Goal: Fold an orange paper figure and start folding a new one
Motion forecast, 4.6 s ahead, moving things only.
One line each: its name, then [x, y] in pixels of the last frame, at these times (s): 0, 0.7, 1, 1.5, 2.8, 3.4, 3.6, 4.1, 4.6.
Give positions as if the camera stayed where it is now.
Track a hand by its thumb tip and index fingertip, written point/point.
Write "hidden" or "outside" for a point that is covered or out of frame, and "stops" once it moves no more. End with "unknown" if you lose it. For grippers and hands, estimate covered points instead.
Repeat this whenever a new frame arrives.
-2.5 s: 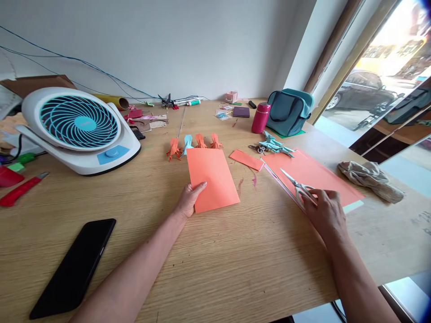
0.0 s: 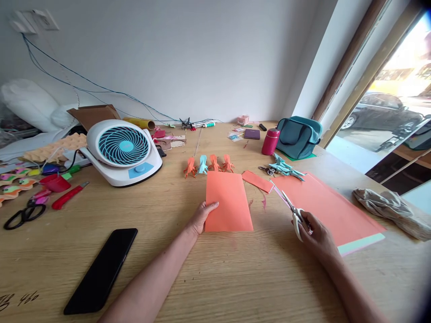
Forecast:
small orange paper sheet: [228, 202] [227, 202] [227, 201] [228, 202] [223, 197] [225, 199] [225, 199] [222, 200] [205, 191]
white-handled scissors: [294, 211] [298, 213] [295, 212] [294, 210] [292, 210] [263, 201] [261, 203] [255, 210] [252, 219]
left hand: [221, 202]/[222, 201] [222, 204]/[223, 202] [222, 204]/[222, 202] [221, 205]/[222, 203] [215, 201]/[216, 198] [218, 203]/[219, 199] [215, 202]/[217, 199] [212, 200]/[214, 197] [196, 192]/[199, 189]
right hand: [295, 222]/[296, 219] [297, 223]/[299, 219] [296, 223]/[297, 219] [296, 222]/[296, 218] [286, 216]/[281, 218] [250, 214]/[255, 210] [249, 216]/[255, 211] [249, 223]/[252, 218] [261, 223]/[246, 237]

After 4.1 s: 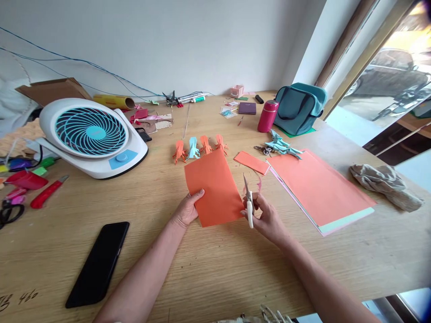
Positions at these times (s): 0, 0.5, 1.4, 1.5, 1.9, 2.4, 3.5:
small orange paper sheet: [213, 188] [196, 179] [195, 180] [195, 181] [198, 179] [200, 180] [204, 184]
white-handled scissors: [249, 197] [245, 208] [242, 213] [242, 213] [242, 211] [242, 208] [243, 204]
left hand: [204, 189]/[206, 184] [187, 181]/[190, 177] [185, 182]/[188, 176] [185, 182]/[188, 177] [189, 183]/[191, 178] [193, 183]/[192, 178] [186, 190]/[196, 188]
right hand: [243, 210]/[245, 205] [254, 213]/[240, 226] [252, 217]/[236, 233] [251, 216]/[236, 233] [251, 215]/[236, 231] [250, 212]/[237, 227] [249, 200]/[238, 218]

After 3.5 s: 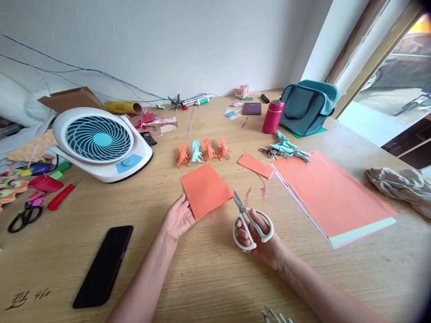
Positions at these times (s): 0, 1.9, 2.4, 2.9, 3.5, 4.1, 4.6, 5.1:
white-handled scissors: [244, 212] [237, 221] stops
right hand: [250, 207]/[239, 227] [247, 219]/[232, 240] [242, 221]/[228, 244] [245, 221]/[230, 240] [243, 222]/[229, 238] [243, 221]/[231, 241] stops

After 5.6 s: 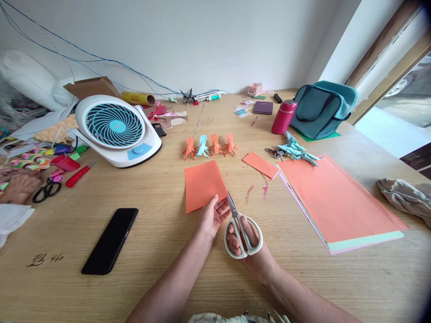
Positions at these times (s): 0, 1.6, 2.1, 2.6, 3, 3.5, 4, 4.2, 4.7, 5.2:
small orange paper sheet: [205, 186] [208, 192] [208, 193] [209, 194] [209, 194] [209, 196] [210, 197] [210, 197] [210, 198] [211, 201]
left hand: [217, 196]/[222, 197] [222, 203]/[228, 205] unknown

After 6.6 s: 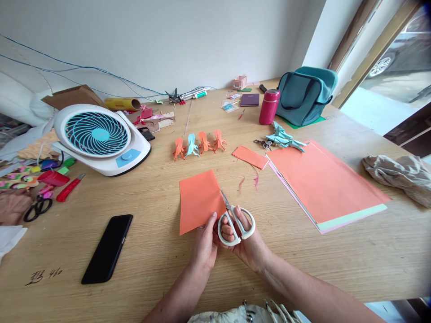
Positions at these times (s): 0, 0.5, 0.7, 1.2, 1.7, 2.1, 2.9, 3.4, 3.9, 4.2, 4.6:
small orange paper sheet: [200, 200] [200, 201] [200, 201] [200, 201] [196, 199] [192, 196] [221, 191] [217, 184] [223, 192] stops
white-handled scissors: [229, 208] [229, 208] [228, 207] [228, 207] [227, 212] [238, 193] [262, 181] [257, 184] [256, 184] [253, 185] [251, 185]
right hand: [237, 204]/[224, 222] [238, 205]/[223, 221] [238, 205]/[224, 222] [238, 205]/[224, 222] [238, 208]/[222, 230] [230, 213]/[231, 202] [243, 197]/[250, 191] [240, 197]/[249, 193] [240, 197]/[249, 195] [239, 199]/[246, 195] [238, 198]/[243, 195]

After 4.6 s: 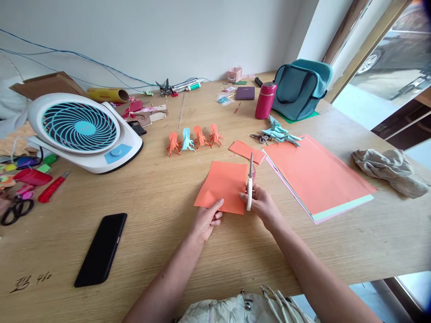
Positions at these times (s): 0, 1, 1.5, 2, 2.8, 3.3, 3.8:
small orange paper sheet: [224, 187] [191, 176] [191, 176] [188, 180] [190, 183] [190, 183] [194, 185]
white-handled scissors: [250, 179] [229, 208] [228, 207] [226, 206] stops
left hand: [227, 199]/[220, 199] [191, 183]/[191, 189] [192, 183]/[192, 189] [195, 188]/[198, 184] [208, 186]/[206, 194] [211, 184]/[206, 196] [215, 189]/[208, 205]
right hand: [237, 193]/[242, 190] [239, 205]/[225, 231] [238, 204]/[228, 228] [232, 203]/[223, 225] [227, 208]/[217, 229] [231, 208]/[221, 229] [234, 204]/[221, 225]

